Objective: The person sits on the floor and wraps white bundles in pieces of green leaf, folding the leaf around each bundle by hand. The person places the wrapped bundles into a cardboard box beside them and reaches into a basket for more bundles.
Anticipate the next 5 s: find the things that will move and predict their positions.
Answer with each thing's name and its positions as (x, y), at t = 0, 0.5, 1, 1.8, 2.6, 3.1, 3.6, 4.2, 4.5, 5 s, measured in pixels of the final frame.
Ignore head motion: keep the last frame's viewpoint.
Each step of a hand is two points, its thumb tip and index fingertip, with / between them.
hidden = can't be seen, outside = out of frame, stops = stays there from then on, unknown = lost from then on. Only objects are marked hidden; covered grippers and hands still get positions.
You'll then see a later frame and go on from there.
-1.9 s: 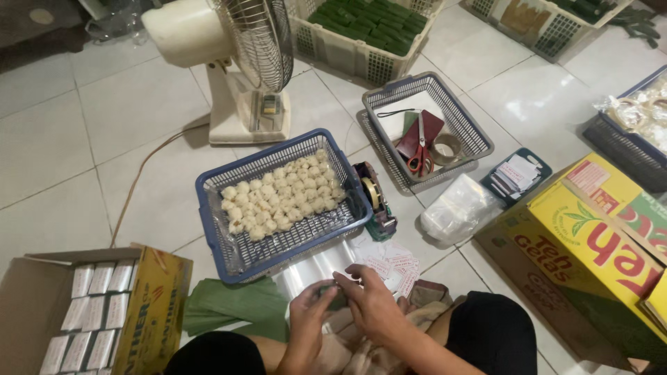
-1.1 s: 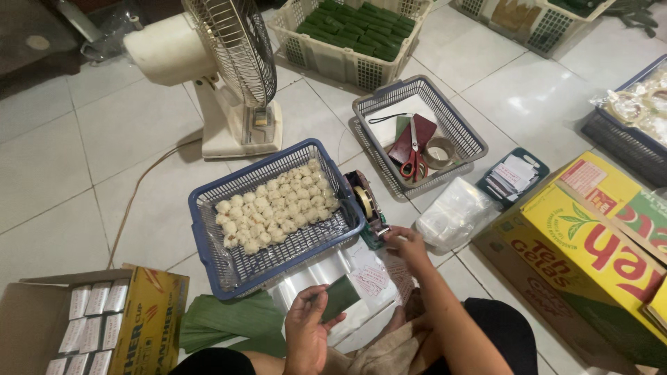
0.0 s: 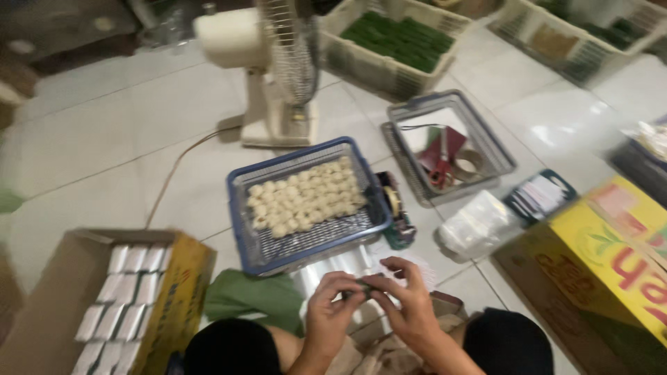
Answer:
green leaf-wrapped packet: (362, 289) (289, 284) (74, 363) hidden hidden hidden hidden hidden hidden hidden
thin clear plastic sheet: hidden hidden hidden hidden (347, 313) (359, 319) (342, 311) (269, 203) (265, 206) (268, 214)
left hand: (362, 296)/(359, 289) (291, 295)/(283, 276) (111, 374)/(90, 374) (136, 314)/(122, 310) (369, 334)/(371, 322) (360, 300)/(360, 304) (332, 293)/(333, 292) (274, 222)/(276, 219) (280, 227)/(283, 222) (283, 237)/(286, 231)
right hand: (378, 295)/(374, 276) (325, 291)/(320, 249) (297, 311)/(294, 287) (379, 282)/(379, 273) (394, 298)/(391, 293) (388, 307)/(385, 302) (372, 325)/(363, 305) (367, 321)/(362, 301) stops

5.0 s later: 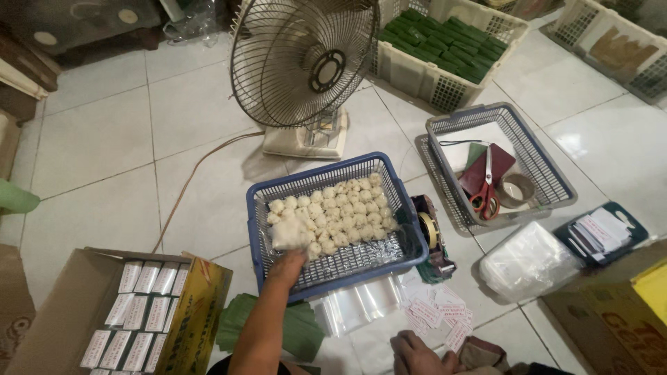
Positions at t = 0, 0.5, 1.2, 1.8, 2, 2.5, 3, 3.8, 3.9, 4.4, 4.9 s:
white rice ball: (291, 241) (348, 297) (395, 353) (381, 360) (380, 351) (393, 357) (386, 339) (401, 360) (409, 356) (391, 360) hidden
thin clear plastic sheet: (291, 232) (342, 281) (404, 371) (398, 349) (402, 343) (396, 350) (383, 338) (389, 359) (397, 352) (387, 366) hidden
green leaf wrapper: hidden hidden hidden hidden hidden hidden (264, 326) (278, 338) (272, 341) (362, 367) (420, 371)
left hand: (306, 259)/(310, 252) (343, 291)/(337, 273) (379, 355)/(377, 319) (388, 361)/(368, 322) (397, 355)/(380, 319) (392, 344)/(389, 326) (341, 336)/(337, 329) (246, 305)/(244, 307) (262, 315)/(266, 313) (366, 328)/(403, 328) (414, 360)/(400, 325)
right hand: (396, 361)/(391, 338) (401, 346)/(397, 331) outside/(410, 349) (411, 357)/(427, 335) outside/(411, 355) (400, 367)/(420, 318) (398, 334)/(384, 326) (399, 363)/(398, 345) (406, 359)/(408, 338) (404, 365)/(405, 343) (439, 366)/(418, 354)

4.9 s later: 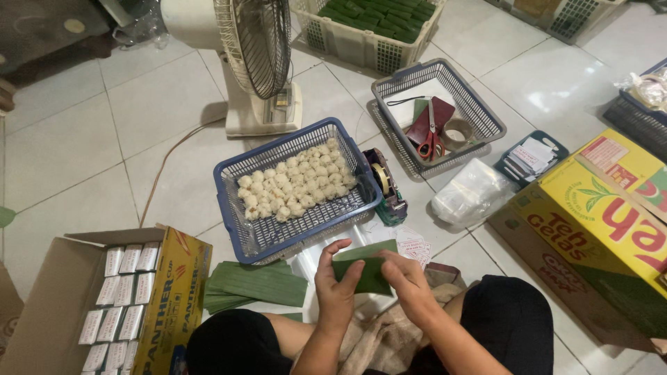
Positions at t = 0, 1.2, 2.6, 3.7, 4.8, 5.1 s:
green leaf wrapper: (365, 268) (354, 279) (330, 248) (350, 267) (352, 288) (350, 285)
clear plastic outer wrapper: hidden (314, 258) (311, 258) (349, 270) (353, 286) (351, 282)
left hand: (361, 261)/(350, 241) (351, 275)/(335, 261) (293, 256)/(294, 255) (344, 264)/(336, 260) (354, 281)/(348, 266) (353, 278)/(348, 266)
right hand: (383, 265)/(367, 262) (356, 280)/(364, 266) (328, 245)/(327, 229) (360, 266)/(362, 256) (390, 251)/(393, 242) (390, 249)/(395, 237)

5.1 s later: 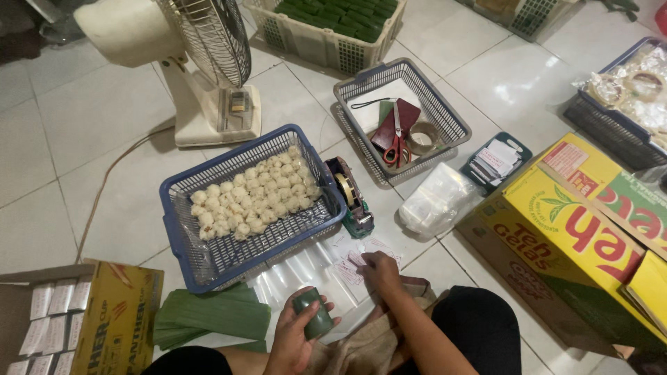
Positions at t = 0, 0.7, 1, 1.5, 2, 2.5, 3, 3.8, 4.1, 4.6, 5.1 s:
green leaf wrapper: (312, 314) (289, 315) (285, 323) (280, 313) (324, 305) (330, 288) (325, 284) (293, 303) (270, 305) (24, 373) hidden
clear plastic outer wrapper: (312, 311) (286, 317) (281, 327) (275, 317) (322, 306) (329, 288) (323, 285) (286, 308) (259, 312) outside hidden
white label with red print: (357, 260) (320, 337) (310, 309) (289, 311) hidden hidden hidden hidden (274, 297) (23, 369) hidden
left hand: (314, 305)/(311, 290) (296, 308)/(286, 285) (295, 318)/(277, 284) (293, 300)/(277, 288) (310, 298)/(316, 293) (312, 288)/(312, 282) (310, 291)/(305, 285) (301, 314)/(297, 306) (266, 328)/(248, 302) outside outside
right hand: (356, 267)/(361, 253) (327, 322)/(322, 307) (314, 298)/(315, 287) (295, 335)/(296, 294) (337, 276)/(336, 255) (358, 206)/(355, 213) (370, 221)/(371, 218) (311, 301)/(308, 289) (291, 301)/(283, 278) (235, 324)/(225, 290) (255, 327)/(247, 300)

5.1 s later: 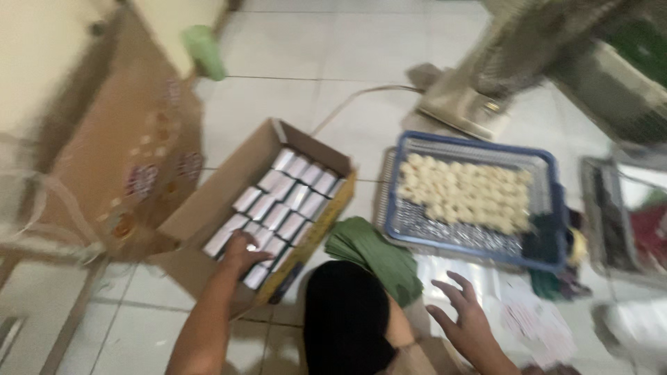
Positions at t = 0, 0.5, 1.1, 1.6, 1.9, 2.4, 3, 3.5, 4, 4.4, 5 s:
thin clear plastic sheet: hidden hidden (489, 360) (489, 358) (479, 340) (443, 160) (424, 191) (421, 199) (490, 276) (520, 315) (532, 305)
white rice ball: hidden hidden hidden hidden hidden hidden hidden (425, 204) (498, 284) (538, 322) (526, 323)
left hand: (278, 255)/(259, 243) (400, 237)/(392, 222) (488, 367)/(493, 360) (489, 315)/(488, 317) (485, 314)/(477, 298) (438, 157)/(440, 144) (441, 219)/(448, 216) (447, 218)/(444, 219) (499, 276)/(496, 254) (520, 312)/(519, 320) (525, 313)/(519, 278)
right hand: (428, 307)/(434, 281) (552, 348)/(553, 337) (541, 337)/(541, 333) (514, 343)/(513, 325) (501, 346)/(500, 334) (518, 327)/(510, 314) (501, 331)/(494, 316) (503, 333)/(499, 323) (513, 316)/(536, 289) (532, 324)/(538, 310) (533, 334)/(535, 317)

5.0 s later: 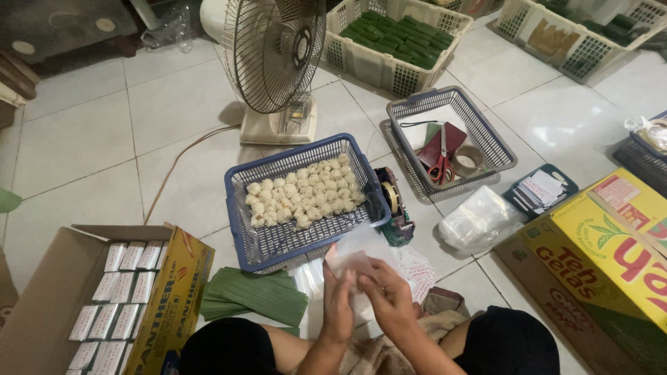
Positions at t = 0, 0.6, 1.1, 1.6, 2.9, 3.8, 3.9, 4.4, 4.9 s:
thin clear plastic sheet: (356, 260) (353, 266) (354, 280) (362, 287) (350, 299) hidden hidden hidden hidden
white rice ball: (354, 278) (349, 277) (365, 285) (369, 281) (356, 295) hidden hidden hidden hidden
green leaf wrapper: (263, 295) (263, 295) (263, 295) (265, 294) (336, 314) (304, 248) (301, 251) (300, 274) (344, 278)
left hand: (346, 272)/(338, 245) (364, 279)/(357, 252) (356, 273)/(351, 263) (261, 288)/(228, 273) (327, 279)/(362, 269) (309, 273)/(304, 251) (304, 274)/(302, 250) (309, 288)/(297, 275) (305, 270)/(291, 262)
right hand: (363, 283)/(359, 269) (357, 295)/(361, 266) (359, 296)/(367, 264) (368, 285)/(365, 270) (363, 301)/(364, 286) (313, 281)/(315, 252) (312, 279)/(315, 254) (310, 290)/(317, 273) (353, 284)/(362, 268)

